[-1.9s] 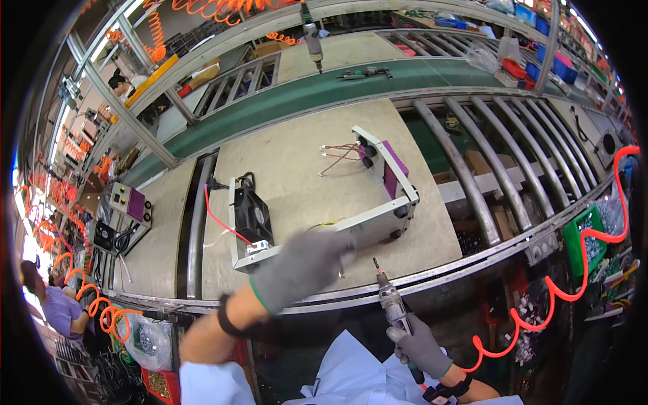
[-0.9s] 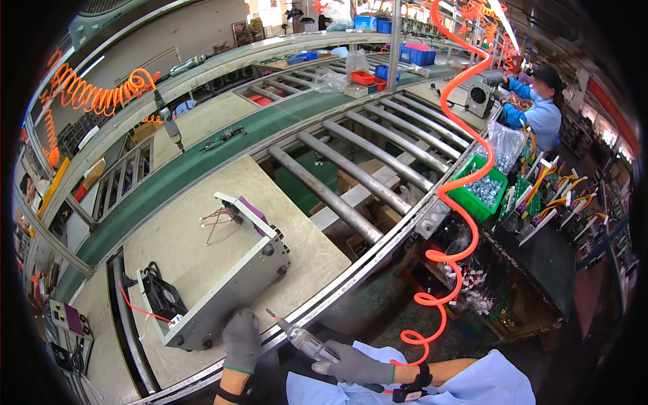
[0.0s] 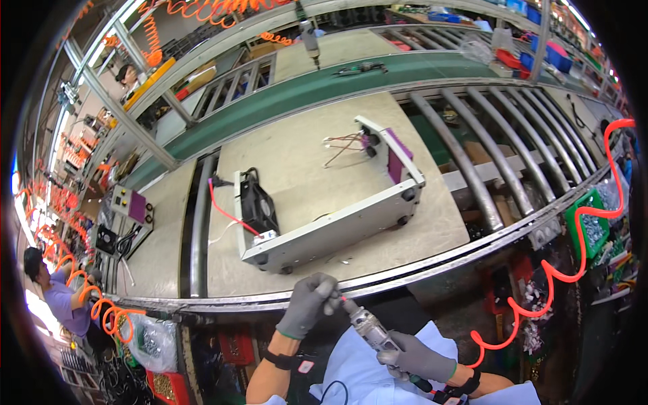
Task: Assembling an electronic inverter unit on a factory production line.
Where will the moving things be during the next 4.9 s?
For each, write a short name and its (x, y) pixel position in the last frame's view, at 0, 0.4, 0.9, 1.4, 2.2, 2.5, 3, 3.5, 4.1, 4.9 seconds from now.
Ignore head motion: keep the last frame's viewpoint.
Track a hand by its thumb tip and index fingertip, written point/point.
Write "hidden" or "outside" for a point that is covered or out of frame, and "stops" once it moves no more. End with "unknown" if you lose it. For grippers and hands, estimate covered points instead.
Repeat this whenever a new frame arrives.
silver pneumatic screwdriver with red hose: (373, 330) (373, 326) (374, 311) (351, 306) (341, 304) (338, 305) (337, 309) stops
left hand: (331, 279)/(336, 288) (331, 274)/(335, 284) (331, 268)/(333, 255) (325, 278)/(322, 271) (286, 199)/(286, 203) (307, 229)/(303, 227) (310, 246)/(308, 248) (300, 250)/(301, 249) (311, 245)/(305, 246) (315, 242)/(309, 251)
right hand: (375, 359)/(378, 351) (379, 353)/(383, 348) (372, 338)/(380, 331) (350, 330)/(359, 329) (338, 328)/(347, 327) (335, 330)/(341, 329) (336, 332)/(342, 333) (333, 334)/(336, 336) stops

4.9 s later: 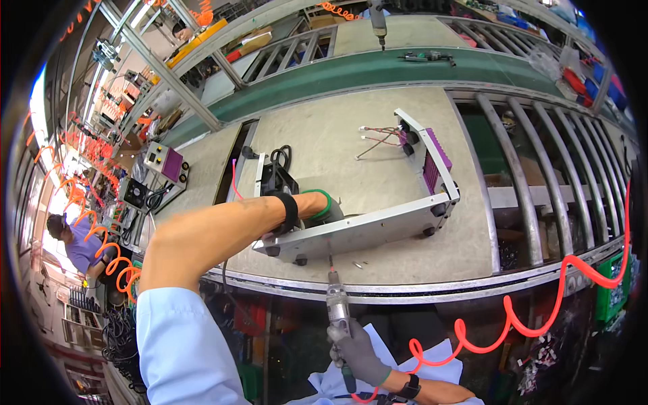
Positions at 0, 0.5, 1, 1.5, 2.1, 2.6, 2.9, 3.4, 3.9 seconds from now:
silver pneumatic screwdriver with red hose: (338, 307) (409, 320) (392, 328) (385, 336) (391, 330) (387, 327) (389, 313) (346, 307) (340, 303)
left hand: (339, 232)/(331, 239) (368, 267)/(365, 263) (367, 268)/(369, 269) (354, 279)/(359, 287) (367, 273)/(374, 281) (363, 271)/(370, 280) (358, 269)/(356, 260) (281, 229)/(287, 226) (316, 217)/(316, 219)
right hand: (330, 330)/(335, 330) (396, 350)/(405, 343) (386, 356)/(397, 345) (381, 368)/(391, 359) (385, 363)/(395, 354) (379, 361)/(389, 353) (381, 346)/(391, 338) (340, 344)/(352, 333) (332, 337)/(343, 332)

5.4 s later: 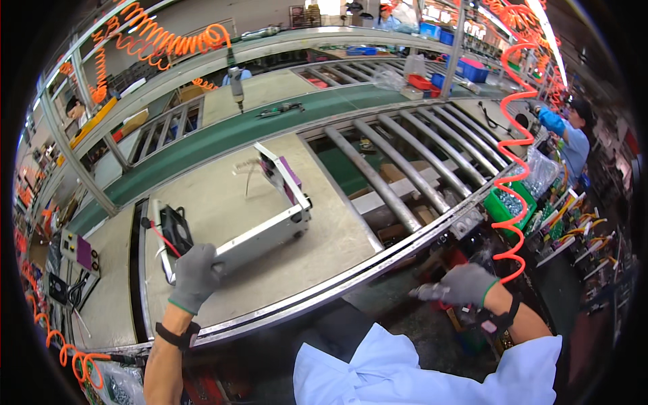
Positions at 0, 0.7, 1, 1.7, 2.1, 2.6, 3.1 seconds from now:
grey metal inverter chassis with fan and purple panel: (248, 235) (248, 264) (245, 268) (245, 268) (245, 268) (237, 267) (238, 263)
green circuit board with blue capacitors: hidden hidden hidden hidden hidden (241, 330) (237, 264)
left hand: (221, 266)/(214, 259) (248, 311)/(238, 301) (254, 342)/(243, 335) unknown
right hand: (440, 296)/(453, 293) (459, 240)/(464, 229) (414, 282)/(411, 267) unknown

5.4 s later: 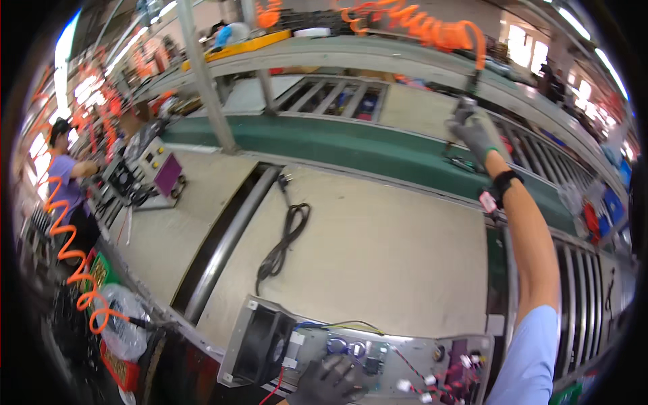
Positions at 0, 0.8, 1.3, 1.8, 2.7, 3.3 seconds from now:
black and green pneumatic screwdriver with orange hose: (465, 111) (461, 247) (406, 399) (434, 404) outside outside
small round white dish of screws: (128, 397) (128, 397) (127, 390) outside (353, 404) (354, 404)
left hand: (362, 383)/(355, 365) outside (138, 389)/(123, 381) outside/(134, 395) outside/(355, 397) outside/(356, 396)

